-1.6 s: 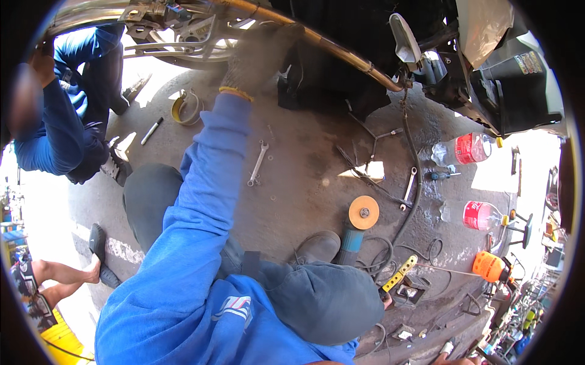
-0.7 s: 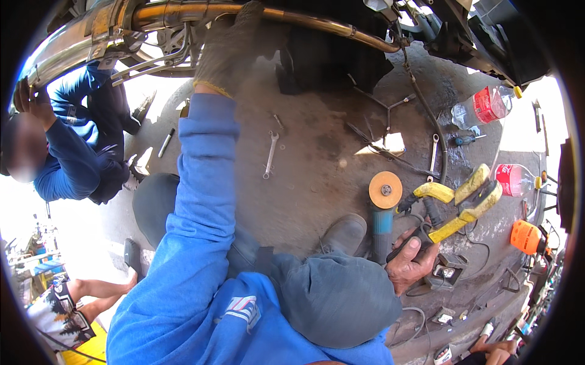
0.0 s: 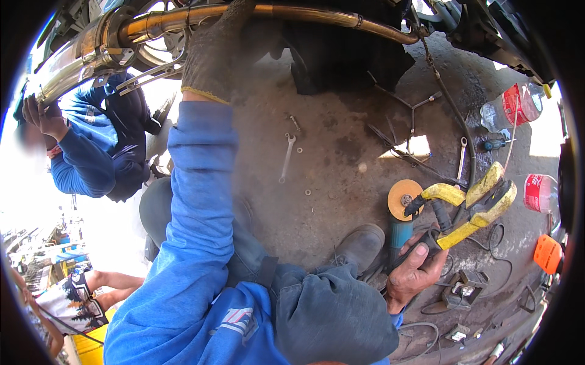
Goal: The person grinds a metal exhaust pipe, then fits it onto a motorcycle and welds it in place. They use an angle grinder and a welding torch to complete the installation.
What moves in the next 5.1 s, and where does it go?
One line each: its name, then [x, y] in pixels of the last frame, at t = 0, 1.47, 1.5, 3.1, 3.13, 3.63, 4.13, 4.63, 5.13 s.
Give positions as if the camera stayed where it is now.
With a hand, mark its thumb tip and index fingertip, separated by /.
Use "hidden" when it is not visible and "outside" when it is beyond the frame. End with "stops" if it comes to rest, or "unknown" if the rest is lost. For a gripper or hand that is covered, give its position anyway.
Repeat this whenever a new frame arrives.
yellow and black welding electrode holder: [460, 226] [462, 171] [462, 172] [469, 173] [470, 174] [467, 187] [474, 185] [465, 178] [466, 174]
metal exhaust pipe with muffler: [208, 13] [207, 14] [206, 15] [270, 9] [271, 10] [211, 12] [209, 13] [215, 12] [230, 6]
left hand: [248, 0]/[256, 9] [260, 30]/[250, 14] [263, 30]/[254, 15] [246, 6]/[257, 14] [246, 8]/[258, 15] [236, 5]/[252, 9] [235, 9]/[258, 9] [273, 23]/[263, 9] [279, 18]/[274, 6]
right hand: [424, 242]/[427, 232] [448, 188]/[435, 189] [448, 190]/[436, 189] [464, 196]/[457, 179] [464, 196]/[456, 180] [459, 209]/[450, 186] [464, 205]/[457, 189] [460, 202]/[452, 182] [459, 196]/[455, 177]

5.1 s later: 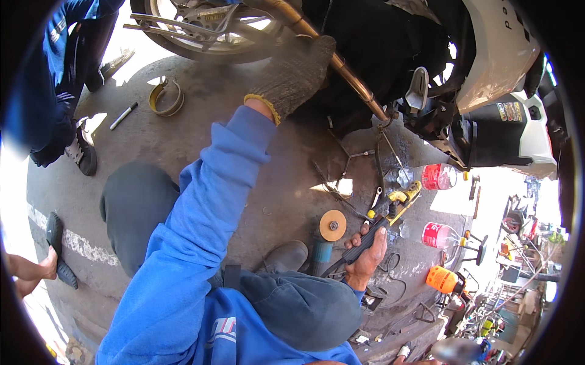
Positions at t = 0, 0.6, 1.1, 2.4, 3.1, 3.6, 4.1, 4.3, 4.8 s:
yellow and black welding electrode holder: [390, 216] [390, 213] [391, 217] [381, 206] [385, 211] [384, 208] [347, 196] [376, 197] [383, 210]
metal exhaust pipe with muffler: [298, 22] [332, 57] [289, 20] [286, 20] [278, 15] [278, 12] [272, 6] stops
left hand: [329, 65]/[327, 49] [328, 46]/[315, 56] [307, 58]/[312, 31] [323, 51]/[314, 43] [303, 51]/[292, 36] [307, 26]/[299, 18] [284, 48]/[300, 22] [281, 45]/[286, 18] [299, 38]/[292, 16]
right hand: [385, 229]/[380, 216] [384, 228]/[379, 215] [383, 231]/[378, 216] [367, 220]/[357, 219] [372, 223]/[362, 220] [368, 219]/[361, 215] [333, 217]/[353, 203] [358, 215]/[359, 208] [371, 226]/[365, 220]

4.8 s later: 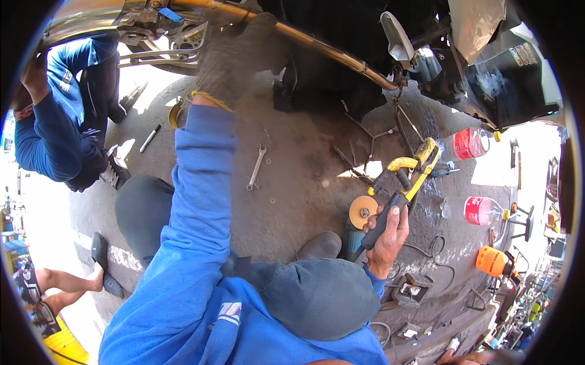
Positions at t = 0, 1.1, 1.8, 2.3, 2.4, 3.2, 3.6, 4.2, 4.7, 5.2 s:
yellow and black welding electrode holder: [408, 187] [401, 185] [377, 177] [387, 203] [388, 204] hidden hidden hidden hidden hidden
metal exhaust pipe with muffler: [236, 12] [225, 11] [230, 13] [242, 13] [243, 13] [256, 16] [256, 15] [254, 14] [248, 15] [245, 17]
left hand: [267, 31]/[258, 14] [256, 36]/[254, 21] [267, 27]/[268, 23] [271, 20]/[274, 25] [275, 21]/[277, 26] [284, 46]/[279, 24] [286, 49]/[278, 23] [283, 39]/[279, 26] [280, 35]/[275, 26] [273, 24]/[271, 24]
right hand: [397, 206]/[391, 201] [395, 205]/[388, 197] [364, 204]/[383, 189] [381, 223]/[391, 217] [381, 222]/[389, 218] [308, 56]/[315, 33] [307, 56]/[317, 36] [317, 83]/[342, 42] [327, 69]/[348, 41] [310, 56]/[311, 35]

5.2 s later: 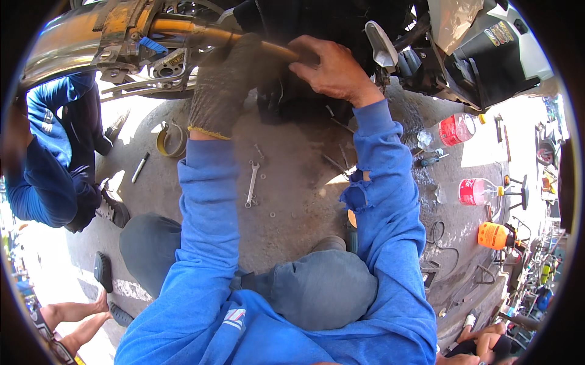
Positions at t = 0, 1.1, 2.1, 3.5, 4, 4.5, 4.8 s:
yellow and black welding electrode holder: hidden hidden [391, 191] [398, 201] [406, 212] [397, 198] [395, 197]
left hand: [255, 42]/[251, 41] [260, 44]/[256, 41] [262, 72]/[261, 35] [266, 46]/[254, 42] [266, 56]/[256, 39] [257, 46]/[250, 40] [231, 74]/[245, 36]
right hand: [294, 70]/[291, 47] [286, 68]/[292, 43] [289, 99]/[288, 48] [391, 221]/[401, 214] [391, 232]/[394, 212] [382, 221]/[387, 202] [378, 218]/[381, 203]

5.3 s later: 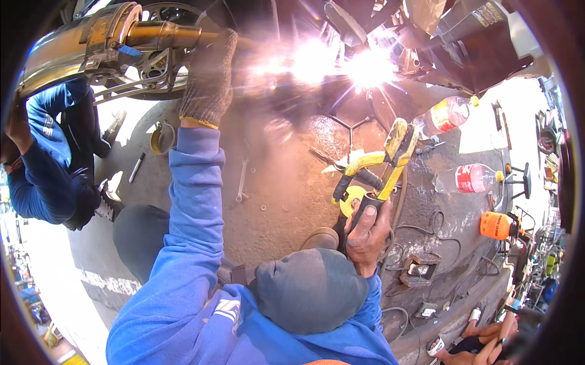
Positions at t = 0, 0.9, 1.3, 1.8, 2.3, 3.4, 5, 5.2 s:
yellow and black welding electrode holder: [384, 181] [404, 214] [392, 209] [389, 205] [397, 211] [380, 200] [384, 206] [380, 206]
metal exhaust pipe with muffler: [200, 38] [218, 34] [212, 32] [211, 33] stops
left hand: [236, 61]/[236, 34] [239, 39]/[234, 35] [246, 58]/[243, 34] [239, 57]/[235, 33] [239, 51]/[230, 31] [235, 44]/[234, 29] [238, 54]/[236, 34] [227, 56]/[232, 34]
right hand: [370, 204]/[371, 189] [394, 256]/[391, 205] [382, 250]/[375, 214] [381, 249]/[373, 215] [384, 249]/[380, 202] [374, 241]/[367, 212] stops

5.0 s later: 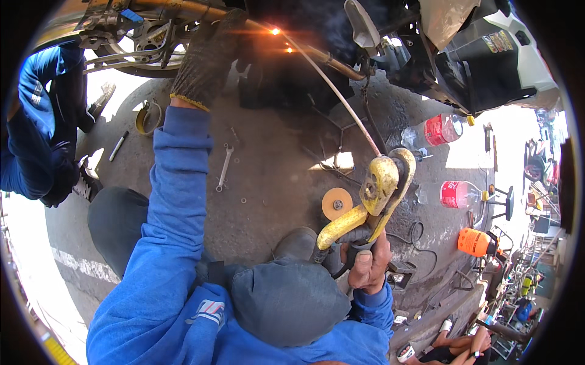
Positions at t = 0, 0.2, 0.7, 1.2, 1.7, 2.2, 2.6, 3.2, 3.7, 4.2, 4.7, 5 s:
yellow and black welding electrode holder: [372, 213] [369, 212] [367, 210] [395, 223] [372, 256] [371, 233] [360, 226] [363, 236] stops
metal exhaust pipe with muffler: [213, 13] [213, 13] [211, 13] [216, 13] [216, 12] [224, 14] [211, 12] [211, 15] [213, 13] [255, 17] [254, 7] [247, 7]
left hand: [242, 38]/[244, 16] [230, 38]/[240, 16] [236, 27]/[232, 16] [242, 23]/[245, 14] [247, 40]/[250, 27] [225, 33]/[232, 19] [221, 39]/[228, 15] [108, 60]/[93, 49] unknown
right hand: [361, 250]/[355, 219] [359, 250]/[357, 215] [357, 248]/[353, 217] [382, 261]/[374, 230] [357, 290]/[368, 271] [345, 246]/[363, 245] [346, 235]/[361, 238] [334, 226]/[336, 216] [202, 130]/[198, 118] [218, 98]/[228, 96] [244, 34]/[231, 26] [251, 21]/[236, 11]

